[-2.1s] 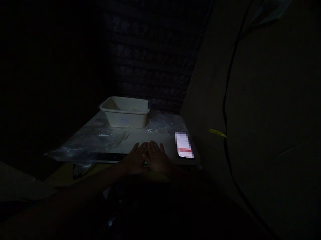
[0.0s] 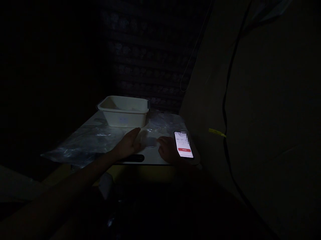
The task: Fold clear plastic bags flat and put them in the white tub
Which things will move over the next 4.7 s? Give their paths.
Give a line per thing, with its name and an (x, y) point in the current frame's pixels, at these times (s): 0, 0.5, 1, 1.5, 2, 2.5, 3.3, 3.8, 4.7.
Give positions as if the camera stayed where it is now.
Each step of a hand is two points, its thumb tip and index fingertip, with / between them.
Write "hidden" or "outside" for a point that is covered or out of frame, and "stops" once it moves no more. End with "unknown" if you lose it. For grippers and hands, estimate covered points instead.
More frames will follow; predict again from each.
clear plastic bag: (149, 139) hidden hidden hidden (147, 142) (146, 137) (148, 129) (145, 135) (131, 122)
left hand: (141, 144)/(141, 130) (150, 159)/(148, 140) unknown
right hand: (160, 148)/(156, 142) (143, 150)/(146, 139) unknown

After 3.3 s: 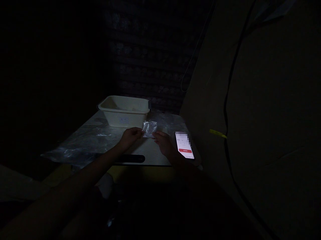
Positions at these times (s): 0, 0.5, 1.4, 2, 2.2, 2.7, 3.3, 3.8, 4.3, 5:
clear plastic bag: (149, 129) (146, 136) (131, 122) (135, 115) hidden hidden hidden hidden hidden hidden
clear plastic bag: hidden hidden hidden hidden (159, 127) (160, 127) (156, 132) (153, 144) (149, 144) (158, 136)
left hand: (144, 131)/(143, 133) (125, 120)/(127, 112) (124, 135)/(124, 134) (127, 127)/(126, 116) (129, 126)/(126, 111) (130, 128)/(126, 113) (150, 138)/(150, 123) (153, 134)/(151, 138) (140, 132)/(139, 135) (135, 124)/(132, 114)
right hand: (153, 134)/(152, 134) (152, 138)/(151, 135) (138, 119)/(132, 115) (167, 121)/(165, 120) (166, 132)/(165, 130) (164, 133)/(163, 134) (163, 132)/(161, 134) (166, 130)/(164, 131) (165, 128)/(167, 132) (160, 123)/(160, 123)

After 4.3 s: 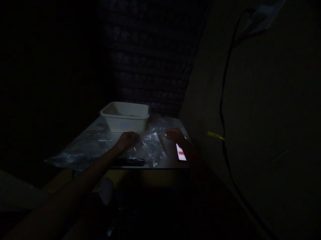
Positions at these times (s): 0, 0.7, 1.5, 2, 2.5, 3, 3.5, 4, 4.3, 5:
clear plastic bag: (149, 148) (158, 139) (150, 148) (154, 142) (153, 144) (154, 143) (153, 146) (147, 146) (143, 146) (146, 146)
left hand: (140, 136)/(139, 139) (135, 129)/(133, 118) (142, 134)/(142, 133) (144, 137)/(139, 143) (144, 148)/(151, 142) (143, 133)/(141, 129) (151, 154)/(150, 155) (130, 145)/(130, 148) (121, 140)/(123, 139) (137, 141)/(135, 145)
right hand: (164, 132)/(166, 135) (160, 127)/(160, 127) (165, 131)/(164, 132) (164, 131)/(164, 126) (163, 150)/(161, 146) (166, 143)/(165, 146) (172, 141)/(172, 142) (157, 149)/(157, 141) (158, 151)/(156, 145) (149, 159)/(143, 155)

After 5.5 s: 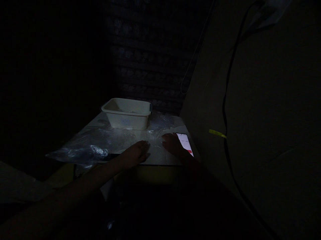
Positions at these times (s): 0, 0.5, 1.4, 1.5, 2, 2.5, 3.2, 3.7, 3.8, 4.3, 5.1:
clear plastic bag: (149, 143) (149, 142) (143, 145) (140, 145) (141, 148) (149, 144) (156, 145) stops
left hand: (148, 155)/(151, 147) (150, 167)/(153, 154) (133, 143)/(135, 142) (130, 141)/(131, 142) (133, 139)/(134, 142) (137, 135)/(135, 135) (147, 149)/(149, 144) (149, 160)/(151, 149) (150, 159)/(151, 148) (150, 156)/(152, 147) (138, 171)/(150, 154)
right hand: (162, 143)/(161, 139) (163, 142)/(158, 138) (154, 142)/(149, 141) (152, 143)/(148, 143) (152, 150)/(149, 149) (138, 180)/(141, 155) unknown

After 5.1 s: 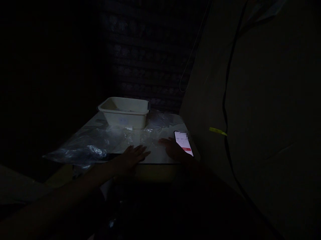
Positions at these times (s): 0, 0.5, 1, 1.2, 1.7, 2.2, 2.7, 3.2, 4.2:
left hand: (137, 171)/(149, 153) (142, 145)/(144, 149) (146, 148)/(143, 151) (146, 142)/(143, 147) (141, 146)/(139, 145) (140, 147)/(140, 144) (145, 148)/(148, 142) (149, 148)/(148, 138) (155, 155)/(157, 156)
right hand: (168, 149)/(157, 143) (168, 156)/(163, 146) (165, 147)/(165, 150) (165, 147)/(167, 151) (165, 147)/(165, 147) (165, 151)/(163, 144) (164, 150)/(162, 144) (149, 144)/(147, 139) (164, 133)/(162, 129)

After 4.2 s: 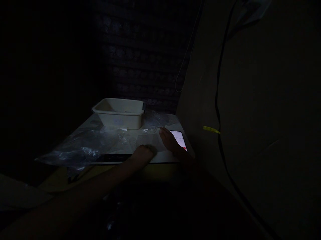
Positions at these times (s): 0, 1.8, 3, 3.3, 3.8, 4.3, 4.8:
clear plastic bag: (149, 142) (146, 144) (149, 148) (153, 149) (146, 151) (149, 151) (148, 149)
left hand: (151, 155)/(153, 156) (138, 142)/(138, 143) (145, 154)/(144, 141) (146, 165)/(148, 147) (147, 166)/(144, 148) (147, 166)/(144, 148) (140, 147)/(138, 155)
right hand: (160, 132)/(158, 129) (155, 143)/(153, 142) (155, 138)/(151, 134) (137, 154)/(138, 144) (144, 155)/(149, 144) (153, 152)/(159, 143) (154, 143)/(153, 143)

